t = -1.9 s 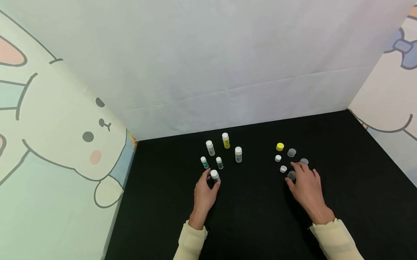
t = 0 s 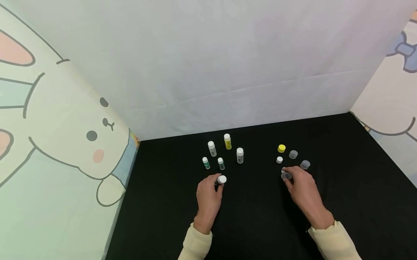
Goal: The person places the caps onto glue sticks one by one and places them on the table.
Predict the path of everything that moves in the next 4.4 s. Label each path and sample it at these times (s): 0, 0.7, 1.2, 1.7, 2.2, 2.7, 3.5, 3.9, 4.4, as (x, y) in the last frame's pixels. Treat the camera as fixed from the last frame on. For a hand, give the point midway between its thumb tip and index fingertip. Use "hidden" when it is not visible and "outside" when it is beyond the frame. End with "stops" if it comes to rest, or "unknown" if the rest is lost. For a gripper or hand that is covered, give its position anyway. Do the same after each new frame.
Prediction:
white glue stick: (220, 181) (225, 184) (227, 185) (229, 186) (230, 187) (232, 187) (233, 188) stops
clear plastic cap: (287, 176) (265, 180) (254, 183) (249, 185) (244, 187) (242, 189) (240, 190) (240, 189) hidden
left hand: (223, 182) (226, 185) (228, 186) (229, 186) (231, 187) (233, 188) (234, 189) (236, 189) (238, 190)
right hand: (287, 177) (264, 182) (253, 187) (249, 189) (245, 193) (242, 194) (241, 195) stops

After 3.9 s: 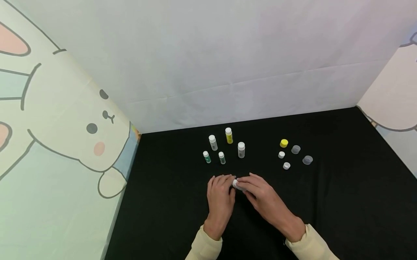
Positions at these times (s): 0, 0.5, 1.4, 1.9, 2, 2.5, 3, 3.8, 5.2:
white glue stick: (234, 183) (234, 186) (236, 185) (234, 187) (234, 187) (233, 188) (235, 192) (235, 193) (232, 192)
left hand: (236, 184) (239, 186) (237, 187) (236, 188) (236, 189) (236, 189) (238, 192) (239, 195) (234, 194)

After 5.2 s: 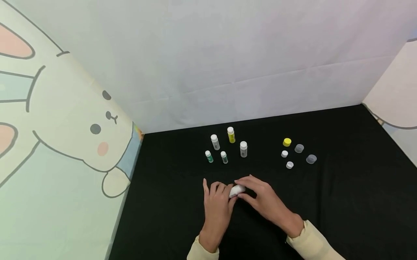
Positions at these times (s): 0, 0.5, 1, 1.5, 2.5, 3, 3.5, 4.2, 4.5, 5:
white glue stick: (234, 191) (223, 188) (217, 187) (209, 186) (199, 185) (194, 186) stops
clear plastic cap: (242, 188) (229, 183) (222, 182) (213, 180) (202, 180) (197, 182) (193, 182) stops
left hand: (236, 194) (226, 190) (219, 191) (210, 190) (199, 191) (194, 192) (190, 193) (190, 197) stops
right hand: (239, 192) (248, 186) (255, 183) (268, 176) (281, 171) (289, 169) (294, 168) (299, 167) (302, 166) (309, 163)

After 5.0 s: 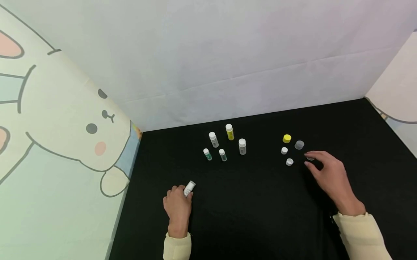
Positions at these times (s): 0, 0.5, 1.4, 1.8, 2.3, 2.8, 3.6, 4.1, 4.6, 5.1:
left hand: (188, 195) (189, 191) (200, 178) (208, 174) (214, 168) (217, 163) (220, 160) (223, 156) (233, 152) (240, 149)
right hand: (309, 161) (315, 159) (320, 156) (319, 156) (315, 155) (312, 154) stops

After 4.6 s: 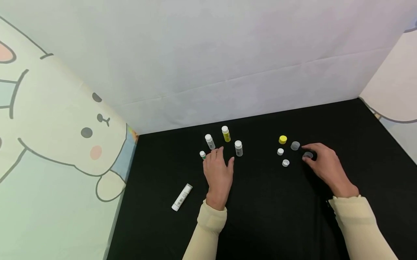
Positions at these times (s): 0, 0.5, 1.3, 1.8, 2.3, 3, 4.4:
white glue stick: (238, 148) (238, 148) (239, 148) (239, 147) (240, 148) (244, 154) (248, 165)
clear plastic cap: (308, 156) (308, 156) (307, 157) (307, 158) (305, 157) (290, 154) (260, 162)
left hand: (229, 154) (236, 150) (240, 148) (241, 148) (242, 149) (246, 156) (249, 166)
right hand: (307, 154) (306, 155) (308, 160) (309, 160) (307, 158) (291, 157) (261, 167)

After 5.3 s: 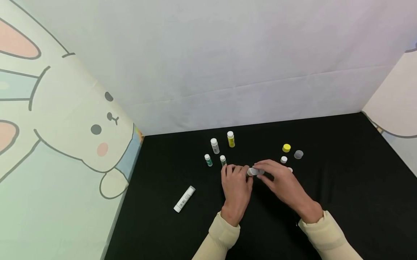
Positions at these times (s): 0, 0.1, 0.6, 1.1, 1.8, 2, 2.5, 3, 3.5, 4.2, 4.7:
white glue stick: (251, 172) (251, 172) (250, 174) (250, 177) (245, 180) (243, 182) (234, 185) (234, 187) (233, 187) (231, 188) (225, 189)
clear plastic cap: (259, 171) (259, 172) (257, 174) (256, 176) (250, 183) (248, 185) (245, 188) (245, 189) (245, 188) (240, 187) (232, 187)
left hand: (252, 173) (252, 173) (252, 175) (253, 177) (250, 181) (249, 182) (245, 186) (243, 188) (241, 188) (236, 189) (227, 192)
right hand: (258, 176) (258, 176) (255, 178) (255, 180) (248, 186) (250, 188) (244, 191) (244, 192) (243, 191) (239, 191) (244, 188)

